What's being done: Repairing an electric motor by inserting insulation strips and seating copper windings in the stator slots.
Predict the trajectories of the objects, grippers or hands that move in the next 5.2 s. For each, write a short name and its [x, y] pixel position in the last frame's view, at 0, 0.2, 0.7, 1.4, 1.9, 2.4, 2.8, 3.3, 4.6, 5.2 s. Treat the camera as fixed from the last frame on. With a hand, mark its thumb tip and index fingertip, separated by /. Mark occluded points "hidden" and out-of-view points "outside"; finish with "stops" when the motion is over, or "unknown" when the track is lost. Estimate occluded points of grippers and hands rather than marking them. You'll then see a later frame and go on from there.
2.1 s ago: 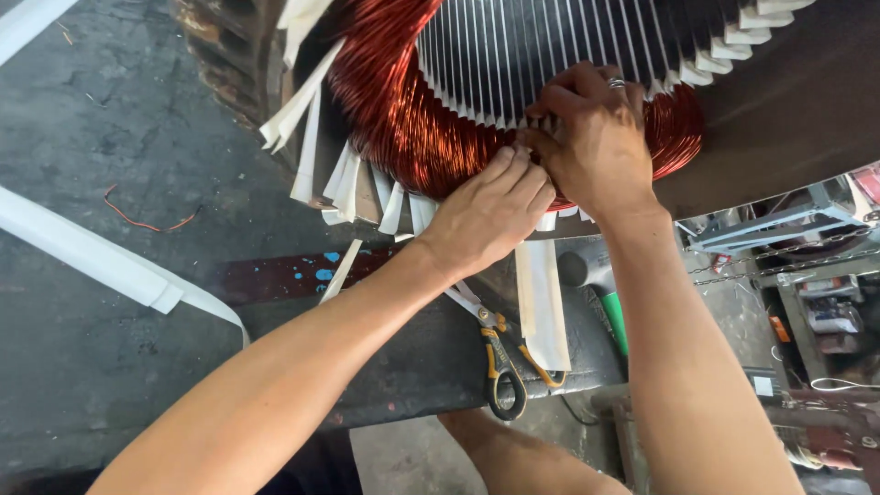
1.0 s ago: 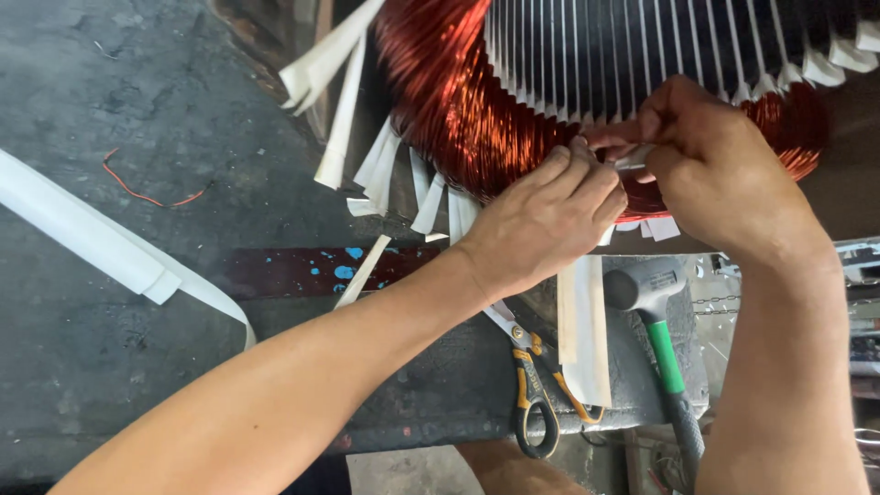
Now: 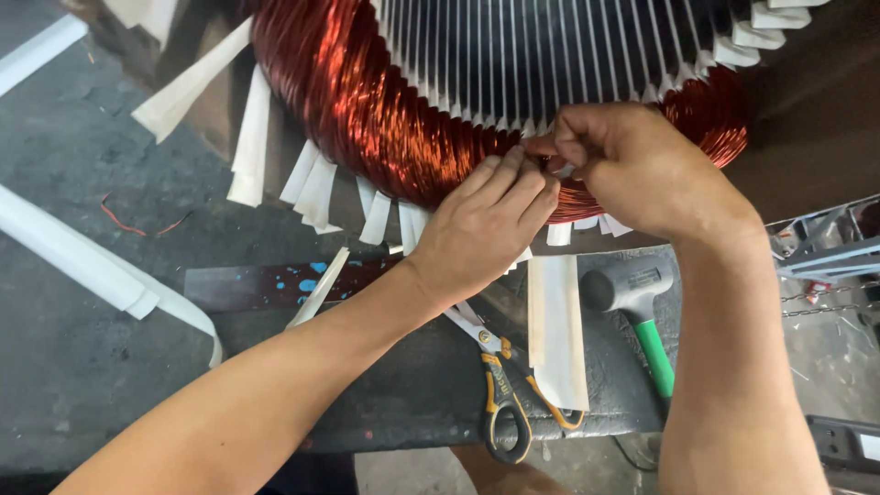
right hand: [583, 160]/[573, 177] [600, 170]/[583, 175] [593, 167]/[587, 173] [617, 173]/[591, 175] [620, 174]/[591, 175] [614, 176]/[591, 180] [610, 173]/[595, 178] [604, 176]/[580, 186] [601, 173]/[585, 181] [613, 179]/[585, 181]

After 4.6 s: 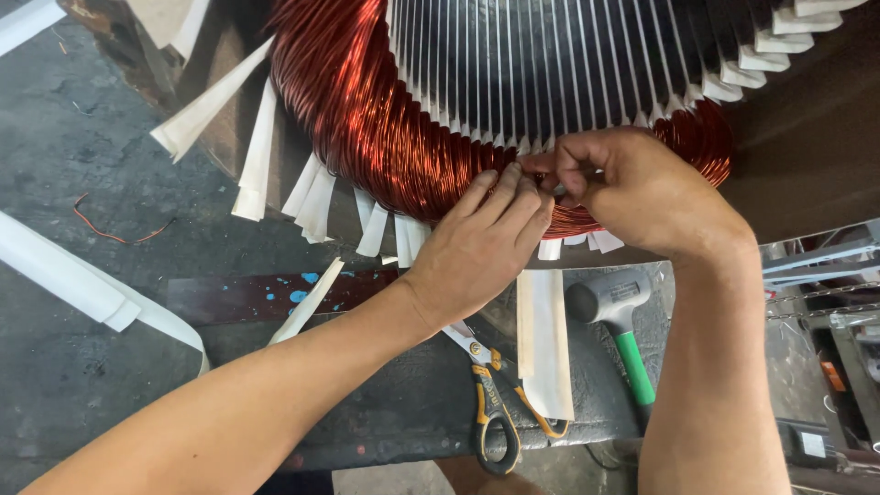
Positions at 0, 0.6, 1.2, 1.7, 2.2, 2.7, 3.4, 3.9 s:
right hand: [596, 192]/[582, 201] [607, 199]/[583, 201] [607, 198]/[585, 201] [607, 197]/[586, 202] [613, 200]/[588, 201] [609, 199]/[587, 200] [599, 195]/[580, 201] [610, 201]/[583, 201]

